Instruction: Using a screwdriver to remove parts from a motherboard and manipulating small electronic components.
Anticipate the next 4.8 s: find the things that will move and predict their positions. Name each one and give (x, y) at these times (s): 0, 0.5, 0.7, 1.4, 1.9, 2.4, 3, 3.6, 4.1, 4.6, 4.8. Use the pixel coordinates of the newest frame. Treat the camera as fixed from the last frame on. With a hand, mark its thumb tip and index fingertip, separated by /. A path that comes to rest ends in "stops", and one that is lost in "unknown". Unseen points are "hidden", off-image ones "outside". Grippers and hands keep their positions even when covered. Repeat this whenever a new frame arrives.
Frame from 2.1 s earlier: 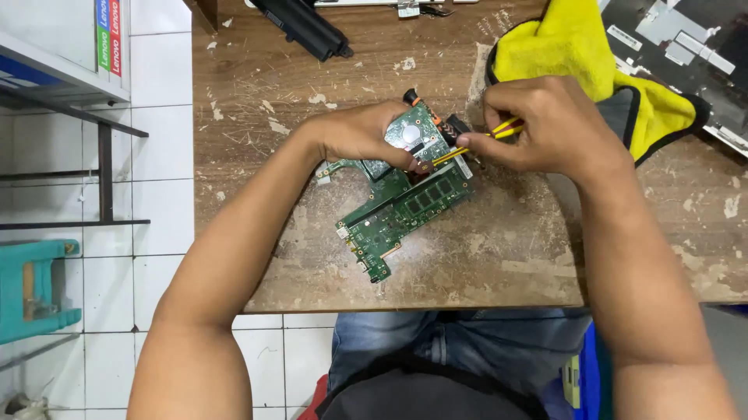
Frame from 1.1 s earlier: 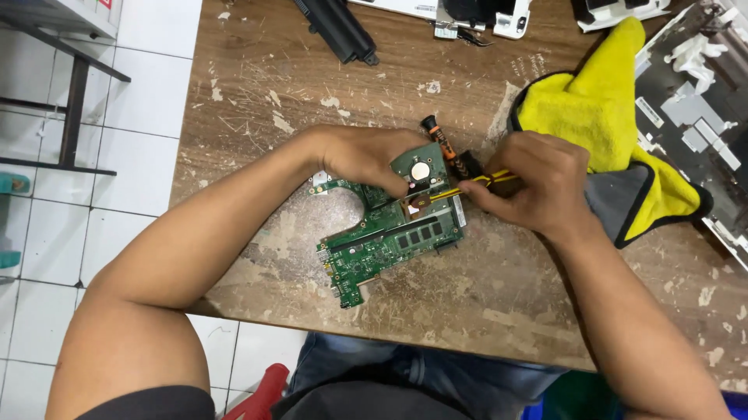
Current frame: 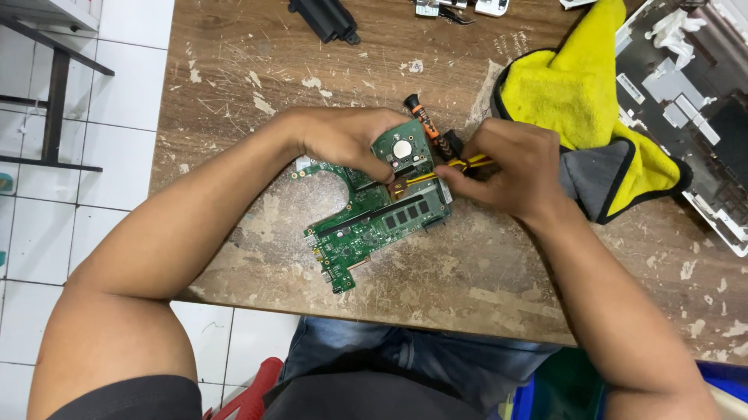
yellow toothbrush: (456, 168) (455, 172) (454, 167) (455, 171) (456, 168) (454, 174) (465, 160) (458, 166) (467, 156) stops
left hand: (386, 192)/(435, 160) (391, 180)/(427, 173) (394, 179)/(428, 165) (396, 175)/(429, 165) (397, 180)/(438, 159) (399, 181)/(440, 164) (395, 169)/(436, 153) (396, 173)/(441, 150) (401, 171)/(433, 143) (414, 172)/(432, 154) (413, 169)/(427, 148)
right hand: (438, 166)/(469, 162) (436, 173)/(467, 169) (441, 166)/(471, 164) (439, 170)/(470, 167) (440, 167)/(471, 164) (434, 175)/(467, 168) (443, 161)/(481, 157) (436, 164)/(469, 161) (445, 154)/(484, 154) stops

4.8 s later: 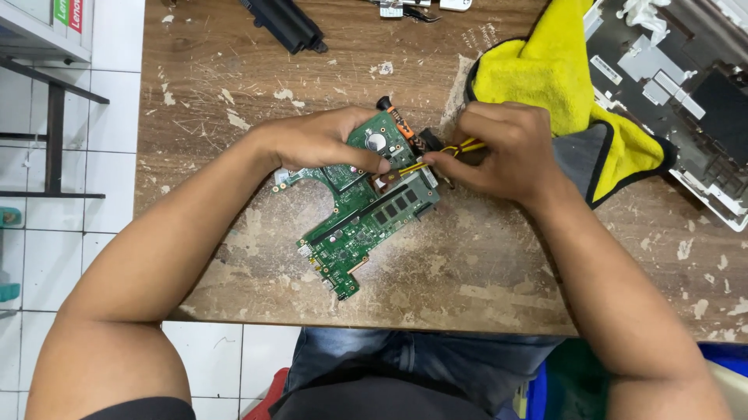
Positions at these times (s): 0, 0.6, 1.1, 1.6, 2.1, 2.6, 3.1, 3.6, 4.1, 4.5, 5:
green laptop motherboard: (363, 203) (365, 202) (365, 203) (365, 203) (368, 204) (365, 208) (368, 205) (368, 205) (368, 205) (366, 204) (353, 183)
yellow toothbrush: (444, 155) (455, 140) (463, 127) (456, 119) (453, 120) (454, 120) (451, 123) (447, 137) (448, 129) (420, 192) (457, 157)
small silver metal shield: hidden hidden hidden hidden hidden hidden (280, 157) (290, 151) (358, 136) (349, 91) (383, 112)
left hand: (389, 171)/(405, 148) (388, 169)/(406, 149) (391, 168)/(410, 141) (385, 166)/(406, 142) (397, 164)/(402, 139) (374, 144)/(371, 137) (275, 204)/(281, 99) (273, 189)/(294, 95) (352, 182)/(364, 116) (358, 131)/(343, 67) (390, 129)/(382, 81)
right hand: (419, 155)/(460, 150) (432, 137)/(465, 138) (451, 109)/(477, 129) (438, 118)/(462, 119) (441, 120)/(461, 125) (439, 120)/(458, 122) (441, 124)/(460, 129) (430, 142)/(449, 139) (439, 135)/(446, 121) (404, 241)/(419, 189) (441, 143)/(457, 155)

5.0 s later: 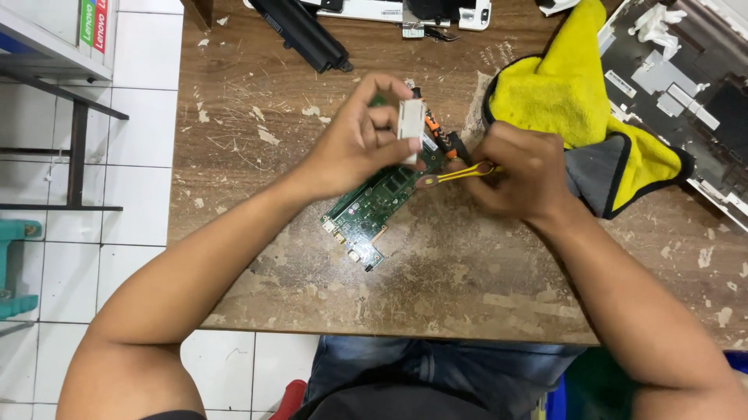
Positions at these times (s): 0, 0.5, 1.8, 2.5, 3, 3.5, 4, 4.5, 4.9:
green laptop motherboard: (376, 196) (362, 152) (362, 128) stops
yellow toothbrush: (479, 170) (495, 147) (493, 152) (493, 152) (500, 144) (492, 158) (502, 141) (506, 131) (506, 133)
small silver metal shield: (410, 128) (431, 180) (435, 178) (436, 170) (435, 166) (434, 163) (434, 164) (437, 168) (434, 183)
left hand: (417, 144)/(410, 100) (427, 200)/(439, 154) (442, 189)/(453, 173) (444, 193)/(456, 162) (441, 200)/(452, 156) (441, 196)/(453, 159) (439, 194)/(451, 160) (442, 192)/(453, 165) (448, 184)/(444, 188)
right hand: (463, 156)/(479, 169) (472, 144)/(493, 153) (453, 160)/(508, 153) (453, 157)/(508, 151) (462, 145)/(513, 143) (449, 168)/(505, 156) (465, 143)/(517, 143) (473, 127)/(510, 130) (479, 133)/(519, 144)

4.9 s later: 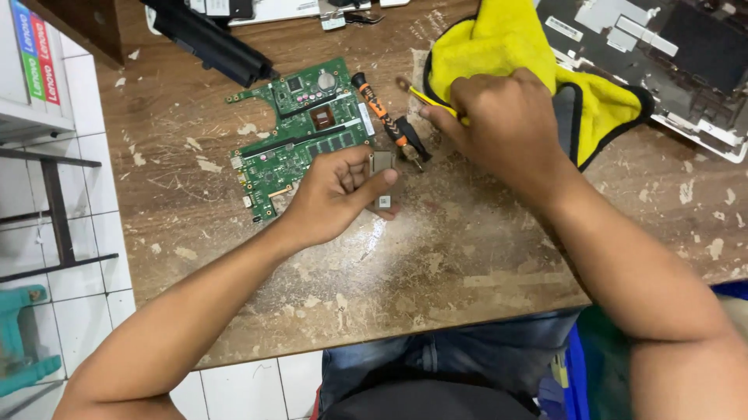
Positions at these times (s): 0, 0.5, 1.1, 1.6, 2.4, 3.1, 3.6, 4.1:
yellow toothbrush: (446, 111) (448, 142) (448, 142) (448, 142) (448, 142) (405, 138) (379, 114) (382, 111)
small silver metal shield: (382, 180) (370, 175) (369, 179) (376, 180) (372, 181) (367, 172) (368, 170) (384, 185)
yellow and grey cloth: (526, 68) (526, 68) (501, 79) (504, 82) (507, 97) (488, 91) (485, 94) (473, 95)
left hand: (395, 179)/(395, 183) (387, 175)/(383, 188) (388, 179)/(379, 201) (389, 176)/(383, 202) (384, 180)/(378, 201) (381, 175)/(381, 193) (380, 171)/(393, 181) (388, 178)/(400, 188)
right hand: (424, 114)/(467, 118) (461, 79)/(499, 92) (548, 155)/(509, 141) (484, 173)/(496, 159) (478, 175)/(485, 169) (446, 178)/(438, 167) (448, 177)/(442, 165) (426, 167)/(427, 150)

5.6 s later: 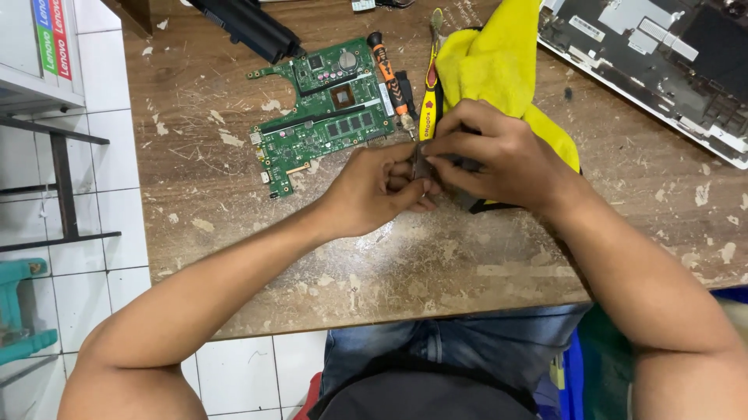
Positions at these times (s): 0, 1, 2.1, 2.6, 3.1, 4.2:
left hand: (429, 186)/(442, 155) (434, 211)/(441, 135) (433, 206)/(442, 167) (434, 211)/(441, 156) (433, 212)/(438, 136) (434, 215)/(436, 140)
right hand: (428, 155)/(429, 154) (429, 150)/(429, 148) (429, 147)/(433, 146) (425, 167)/(426, 168) (440, 154)/(441, 148) (425, 172)/(418, 174)

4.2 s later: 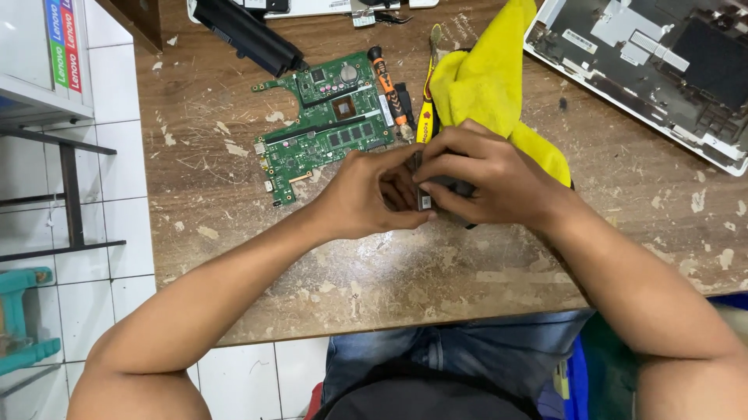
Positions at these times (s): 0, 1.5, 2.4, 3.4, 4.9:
small silver metal shield: (422, 182) (420, 178) (411, 155) (402, 145) (414, 157)
left hand: (432, 221)/(433, 149) (445, 216)/(433, 150) (430, 203)/(416, 124) (408, 157)/(406, 123) (415, 168)/(412, 165)
right hand: (423, 179)/(416, 181) (432, 198)/(424, 201) (428, 182)/(422, 181) (431, 161)/(429, 157) (444, 146)/(445, 142)

